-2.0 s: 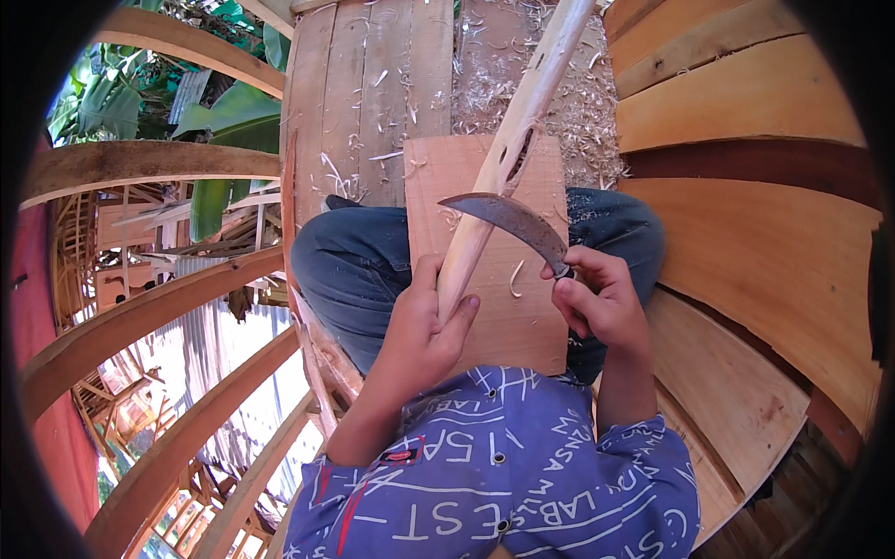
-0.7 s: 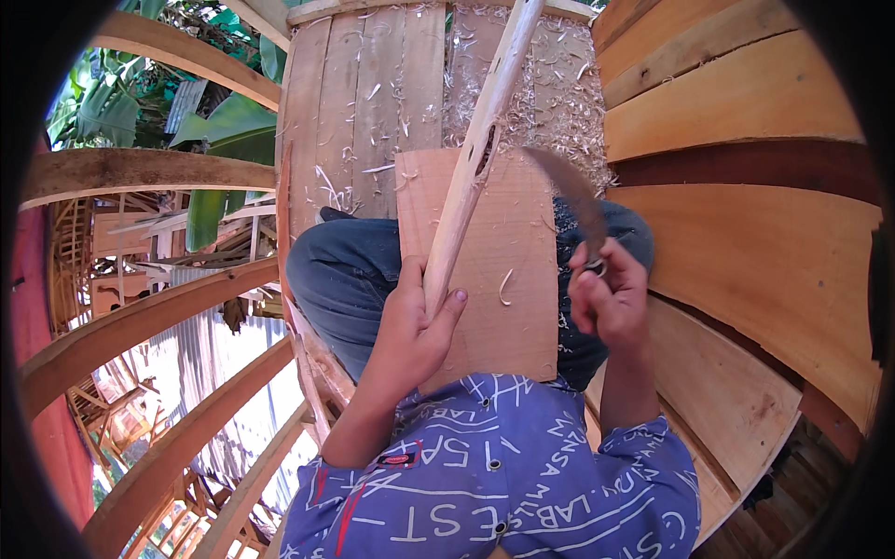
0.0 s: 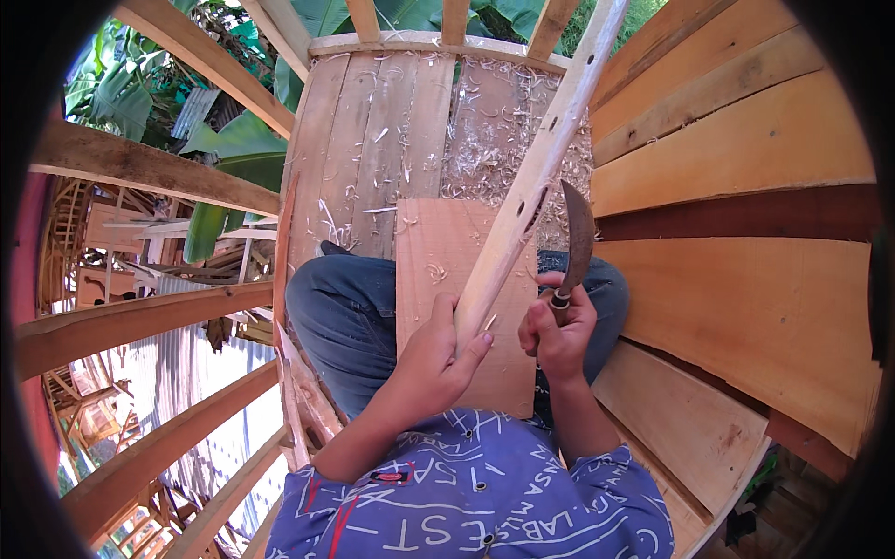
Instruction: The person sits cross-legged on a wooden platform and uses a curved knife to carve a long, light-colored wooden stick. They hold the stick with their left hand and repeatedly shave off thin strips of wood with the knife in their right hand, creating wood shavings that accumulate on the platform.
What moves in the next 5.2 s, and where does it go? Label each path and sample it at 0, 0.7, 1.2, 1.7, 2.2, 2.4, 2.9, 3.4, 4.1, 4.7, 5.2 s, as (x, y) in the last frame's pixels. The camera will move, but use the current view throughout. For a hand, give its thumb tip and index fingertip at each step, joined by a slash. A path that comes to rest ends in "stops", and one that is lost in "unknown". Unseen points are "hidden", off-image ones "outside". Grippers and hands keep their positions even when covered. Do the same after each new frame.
long pale wooden stick: (531, 189) (548, 135) (513, 124) (558, 209) (506, 162) (508, 164) (509, 174) (487, 174) (435, 166) (473, 178) (514, 218)
curved knife: (578, 252) (588, 219) (507, 260) (617, 185) (503, 290) (508, 286) (520, 271) (510, 264) (478, 291) (487, 278) (597, 208)
left hand: (486, 335)/(470, 312) (489, 326)/(471, 274) (467, 321)/(447, 272) (472, 377)/(461, 328) (459, 358)/(446, 305) (458, 361)/(442, 306) (463, 369)/(446, 314) (457, 371)/(437, 320) (434, 345)/(415, 303) (444, 356)/(423, 318) (461, 383)/(446, 342)
right hand: (533, 300)/(541, 276) (551, 257)/(540, 263) (498, 280)/(532, 281) (596, 203)/(607, 228) (497, 311)/(539, 301) (500, 306)/(544, 296) (511, 290)/(559, 286) (504, 281)/(559, 279) (480, 305)/(505, 315) (482, 297)/(535, 286) (584, 227)/(576, 251)

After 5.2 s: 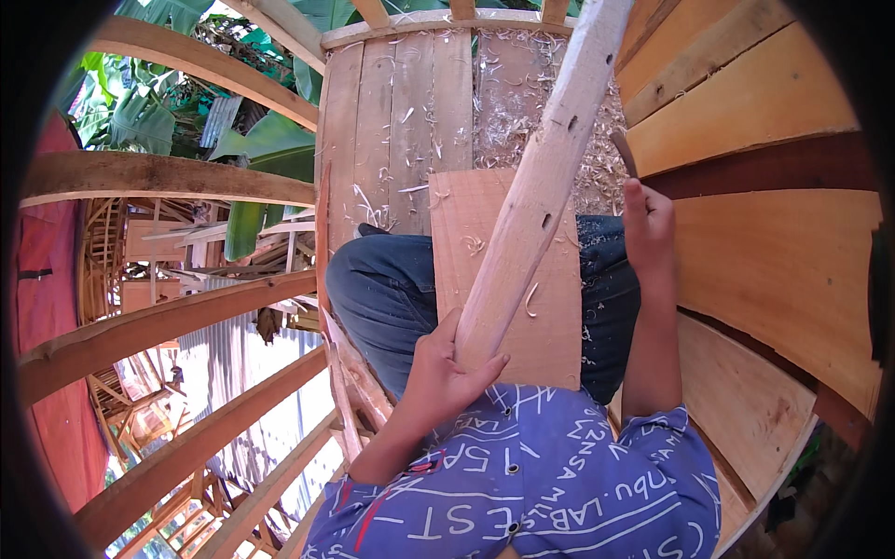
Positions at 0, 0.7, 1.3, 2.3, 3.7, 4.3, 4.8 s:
long pale wooden stick: (543, 182) (537, 166) (534, 172) (528, 174) (555, 167) (612, 209) (540, 114)
curved knife: (628, 165) (558, 268) (524, 288) (518, 301) (569, 259) (684, 181) (574, 252)
left hand: (501, 355)/(484, 314) (520, 332)/(513, 330) (513, 345)/(517, 319) (510, 325)/(499, 313) (536, 321)/(524, 306) (560, 357)/(556, 334) (526, 293)/(501, 275)
right hand: (616, 185)/(612, 212) (544, 284)/(547, 291) (521, 303)/(573, 285) (517, 317)/(565, 303) (557, 276)/(593, 263) (671, 181)/(669, 217) (559, 266)/(567, 285)

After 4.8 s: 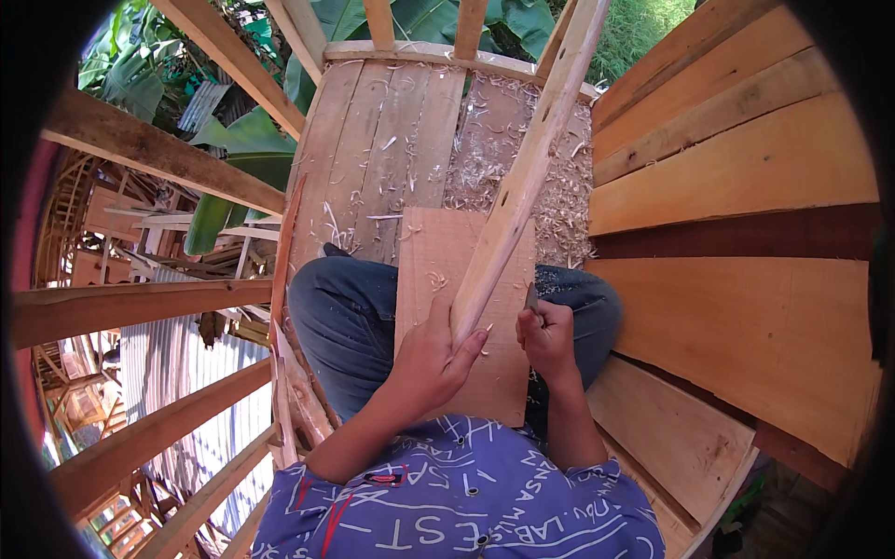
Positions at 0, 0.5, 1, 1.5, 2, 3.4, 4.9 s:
long pale wooden stick: (527, 170) (538, 190) (575, 264) (518, 205) (502, 196) (488, 188) (505, 215)
curved knife: (533, 300) (510, 309) (630, 230) (498, 303) (506, 274) (468, 327) (507, 312)
left hand: (486, 333)/(463, 313) (479, 355)/(458, 329) (487, 393)/(461, 369) (457, 364)/(432, 340) (453, 365)/(428, 342) (450, 363)/(437, 338) (465, 393)/(457, 351)
right hand: (519, 312)/(521, 330) (493, 324)/(540, 316) (610, 242)/(614, 268) (484, 324)/(538, 317) (494, 288)/(548, 288) (461, 349)/(505, 338) (493, 330)/(547, 312)

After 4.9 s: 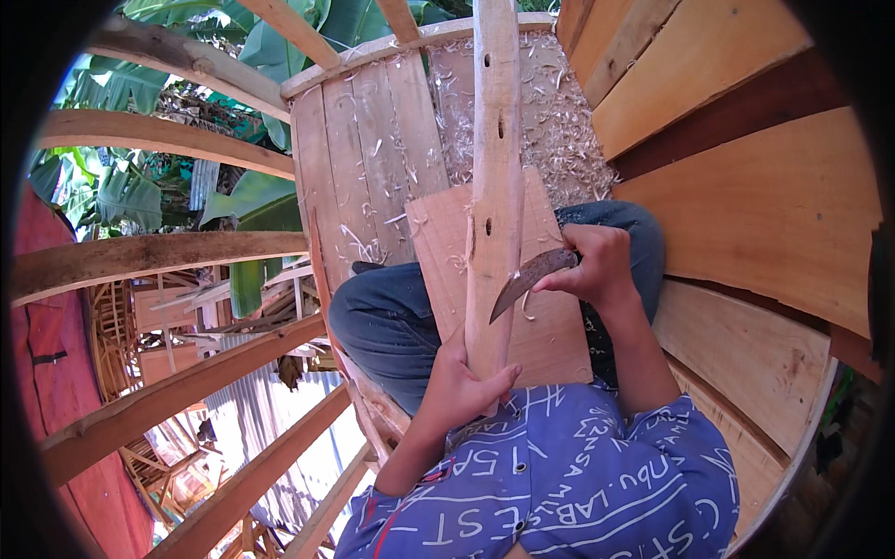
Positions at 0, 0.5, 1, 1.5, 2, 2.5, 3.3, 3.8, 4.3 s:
long pale wooden stick: (496, 175) (492, 192) (495, 190) (491, 192) (504, 206) (487, 204) (518, 219) (482, 200) (527, 217)
curved knife: (537, 270) (553, 240) (530, 269) (528, 256) (547, 220) (515, 285) (562, 207) (521, 274) (583, 196)
left hand: (517, 366)/(500, 325) (515, 376)/(503, 346) (510, 387)/(503, 342) (514, 381)/(501, 347) (513, 399)/(493, 371) (497, 400)/(480, 370) (512, 413)/(492, 385) (513, 385)/(494, 339) (526, 401)/(510, 346)
right hand: (526, 293)/(580, 255) (547, 257)/(584, 249) (521, 295)/(577, 259) (521, 280)/(578, 249) (538, 240)/(586, 238) (508, 314)/(566, 275) (548, 232)/(597, 237) (518, 298)/(571, 271) (568, 220)/(608, 233)

